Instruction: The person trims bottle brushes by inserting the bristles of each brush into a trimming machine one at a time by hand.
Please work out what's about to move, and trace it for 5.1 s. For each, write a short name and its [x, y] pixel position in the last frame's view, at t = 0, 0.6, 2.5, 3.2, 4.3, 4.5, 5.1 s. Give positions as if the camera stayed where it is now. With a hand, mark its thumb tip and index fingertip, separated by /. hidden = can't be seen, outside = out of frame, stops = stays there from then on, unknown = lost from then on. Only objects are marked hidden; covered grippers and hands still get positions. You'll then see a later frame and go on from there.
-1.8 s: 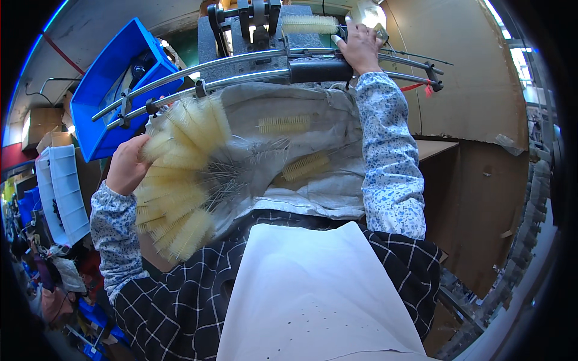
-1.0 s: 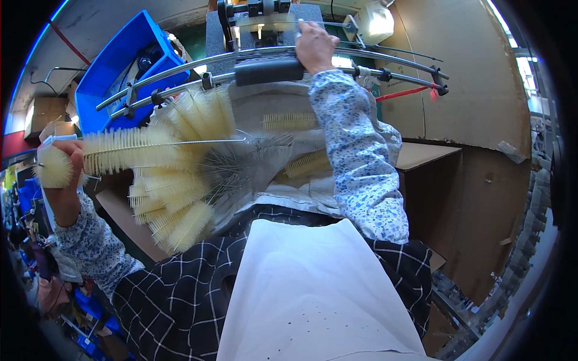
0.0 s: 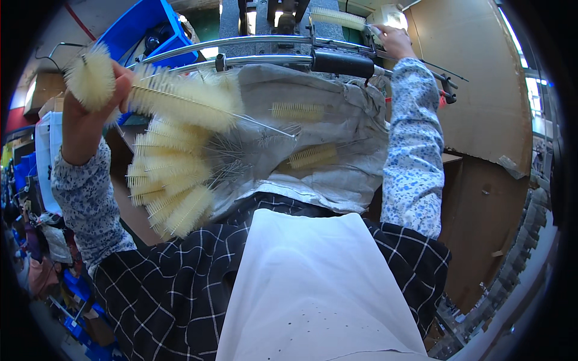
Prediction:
sliding carriage with black grip: [343, 64] [343, 64] [324, 62] [258, 60] [346, 62] stops
cream bottle brush: [91, 79] [237, 57] [181, 93] [98, 99] [208, 7] [216, 54] [199, 79]
cream bottle brush: [338, 18] [325, 147] [325, 147] [325, 147] hidden hidden hidden
cream bottle brush: [183, 99] [275, 95] [321, 16] [265, 9] [321, 144] stops
cream bottle brush: hidden hidden [206, 112] [176, 123] [276, 78] [260, 88] [330, 20]
left hand: [122, 83]/[121, 80] [238, 74]/[242, 49] [176, 102]/[184, 85] [139, 93]/[135, 89] [227, 36]/[232, 24] [223, 68]/[227, 50] [185, 88]/[190, 73]
right hand: [383, 30]/[381, 24] [293, 106]/[274, 94] [355, 33]/[355, 21] [308, 24]/[308, 15] [352, 100]/[334, 81] [287, 102]/[264, 89] [344, 26]/[340, 19]

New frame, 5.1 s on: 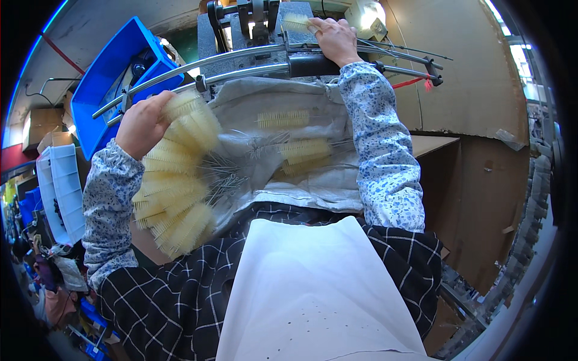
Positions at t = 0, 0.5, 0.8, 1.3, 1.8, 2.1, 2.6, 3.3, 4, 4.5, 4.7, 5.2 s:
sliding carriage with black grip: [319, 64] [319, 64] [317, 65] [294, 67] [235, 73] [276, 68] [317, 65] [317, 65] [317, 65] [317, 65] [313, 65] [288, 68]
cream bottle brush: [182, 105] [187, 104] [133, 113] [43, 133] [58, 113] [70, 112] [125, 68] [185, 100] [183, 109] [175, 107] [166, 102] [65, 107]
cream bottle brush: [303, 23] [302, 20] [306, 21] [287, 21] [238, 24] [270, 21] [312, 23] [295, 127] stops
cream bottle brush: hidden hidden [175, 128] [122, 129] [141, 118] [145, 123] [189, 112] [286, 49] [296, 23] [300, 21] [301, 20] [282, 21]
left hand: [170, 115]/[173, 100] [175, 115]/[178, 103] [141, 116]/[142, 107] [71, 122]/[71, 117] [86, 107]/[87, 102] [97, 111]/[97, 105] [143, 86]/[145, 79] [190, 111]/[193, 92] [166, 110]/[172, 100] [168, 119]/[168, 108] [171, 115]/[169, 105] [87, 111]/[87, 107]
right hand: [316, 28]/[311, 21] [311, 24]/[303, 15] [333, 31]/[340, 16] [322, 32]/[320, 20] [273, 31]/[272, 23] [306, 32]/[303, 23] [360, 31]/[356, 26] [298, 60]/[290, 49] [309, 27]/[296, 20] [317, 26]/[317, 8] [335, 33]/[340, 17] [318, 32]/[315, 20]

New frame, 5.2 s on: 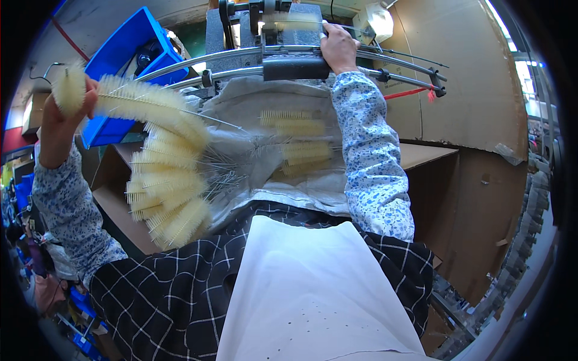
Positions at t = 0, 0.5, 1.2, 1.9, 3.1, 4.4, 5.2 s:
sliding carriage with black grip: [295, 69] [243, 70] [327, 70] [327, 70] [324, 69] [251, 70] [325, 70]
cream bottle brush: [70, 88] [88, 81] [107, 64] [209, 96] [100, 83] hidden [101, 61]
cream bottle brush: [292, 22] [248, 22] [320, 23] [305, 170] stops
cream bottle brush: [143, 102] [159, 104] [178, 102] [244, 112] [316, 24] [252, 22] [321, 24]
left hand: [92, 94]/[92, 91] [110, 90]/[108, 86] [127, 86]/[128, 79] [203, 100]/[206, 78] [117, 89]/[118, 82] unknown
right hand: [327, 35]/[325, 23] [285, 31]/[284, 22] [360, 30]/[359, 25] [271, 111]/[254, 106] [344, 35]/[349, 20] [285, 30]/[286, 23] [368, 35]/[363, 29]

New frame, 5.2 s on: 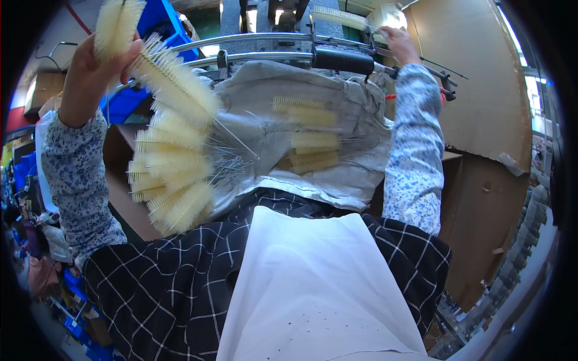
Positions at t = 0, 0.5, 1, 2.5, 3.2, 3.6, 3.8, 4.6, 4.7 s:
sliding carriage with black grip: [343, 61] [343, 61] [343, 61] [339, 62] [269, 56] [292, 57] [337, 60] [342, 60] [342, 60]
cream bottle brush: [117, 25] [146, 15] [237, 37] [139, 117] [34, 109] [44, 102] [38, 110] [189, 29] [191, 61]
cream bottle brush: [339, 18] [350, 18] [315, 131] stops
cream bottle brush: [178, 85] [204, 89] [279, 82] [333, 16] [272, 8] [292, 11] [331, 15] [327, 58] [326, 65]
cream bottle brush: hidden hidden hidden hidden [112, 108] [131, 106] [114, 115] [256, 74] [240, 96]
left hand: [133, 48]/[136, 41] [149, 50]/[152, 46] [241, 61]/[240, 48] [148, 126]/[146, 117] [59, 96]/[61, 89] [69, 93]/[72, 87] [64, 98]/[67, 92] [202, 59]/[205, 43] [195, 77]/[197, 60]
right hand: [385, 33]/[380, 27] [397, 34]/[388, 27] [319, 107]/[295, 91] [365, 35]/[372, 22] [308, 23]/[308, 13] [327, 26]/[327, 17] [363, 32]/[364, 22] [302, 100]/[280, 87] [273, 114]/[249, 105]

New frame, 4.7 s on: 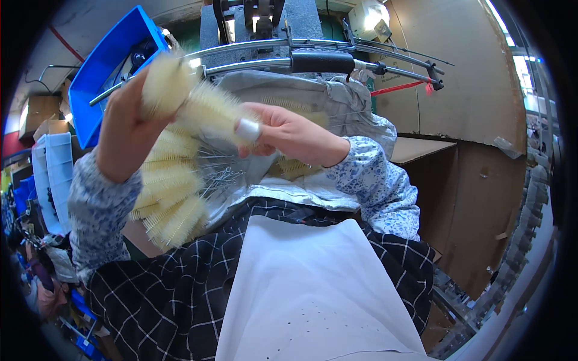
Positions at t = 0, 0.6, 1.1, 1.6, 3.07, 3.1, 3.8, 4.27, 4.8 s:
cream bottle brush: [166, 84] [114, 153] [109, 153] [47, 161] [40, 141] [42, 138] [154, 57] [137, 130] [142, 130]
cream bottle brush: [307, 70] [303, 123] stops
cream bottle brush: [217, 112] [306, 22] [304, 19] [309, 18] [310, 17] [311, 17] [307, 165] stops
cream bottle brush: hidden hidden hidden [112, 140] [112, 135] [116, 135] [229, 98] [310, 23] [302, 21]
left hand: [171, 99]/[172, 82] [125, 161]/[124, 160] [123, 158]/[122, 161] [67, 147]/[66, 142] [65, 131]/[64, 126] [66, 131]/[65, 125] [179, 84]/[177, 72] [141, 140]/[138, 128] [147, 141]/[143, 135]
right hand: [250, 126]/[229, 119] [329, 29]/[320, 20] [326, 26]/[315, 17] [341, 31]/[346, 17] [338, 27]/[337, 20] [343, 25]/[341, 21] [307, 114]/[285, 98] [326, 33]/[323, 23] [321, 27]/[314, 18]

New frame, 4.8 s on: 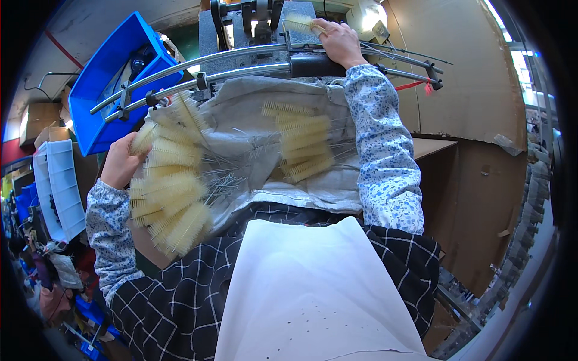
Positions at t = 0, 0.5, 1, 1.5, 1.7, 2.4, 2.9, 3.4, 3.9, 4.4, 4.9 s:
sliding carriage with black grip: [321, 65] [322, 66] [300, 65] [238, 72] [238, 72] [325, 67] stops
cream bottle brush: [144, 137] [116, 138] [38, 148] [42, 142] [53, 129] [60, 128] [67, 124] [68, 121] [98, 125] [115, 127] [78, 131]
cream bottle brush: [302, 23] [311, 21] [291, 20] [242, 21] [243, 22] [311, 19] [334, 21] [338, 12] [320, 3] outside outside
cream bottle brush: hidden [158, 146] [109, 131] [116, 132] [132, 126] [141, 136] [151, 137] [154, 135] [169, 140] [179, 145] [213, 158]
left hand: [149, 148]/[145, 142] [126, 146]/[126, 136] [59, 134]/[58, 127] [62, 133]/[62, 124] [76, 124]/[75, 117] [87, 122]/[87, 116] [92, 117]/[93, 112] [91, 117]/[91, 113] [118, 123]/[119, 122] [135, 128]/[136, 127] [104, 122]/[109, 119]
right hand: [321, 30]/[313, 20] [341, 30]/[346, 14] [326, 32]/[327, 20] [280, 30]/[278, 24] [281, 31]/[278, 24] [351, 25]/[349, 19] [392, 37]/[386, 31] [418, 41]/[414, 30] [420, 33]/[415, 18] [419, 26]/[413, 16] outside

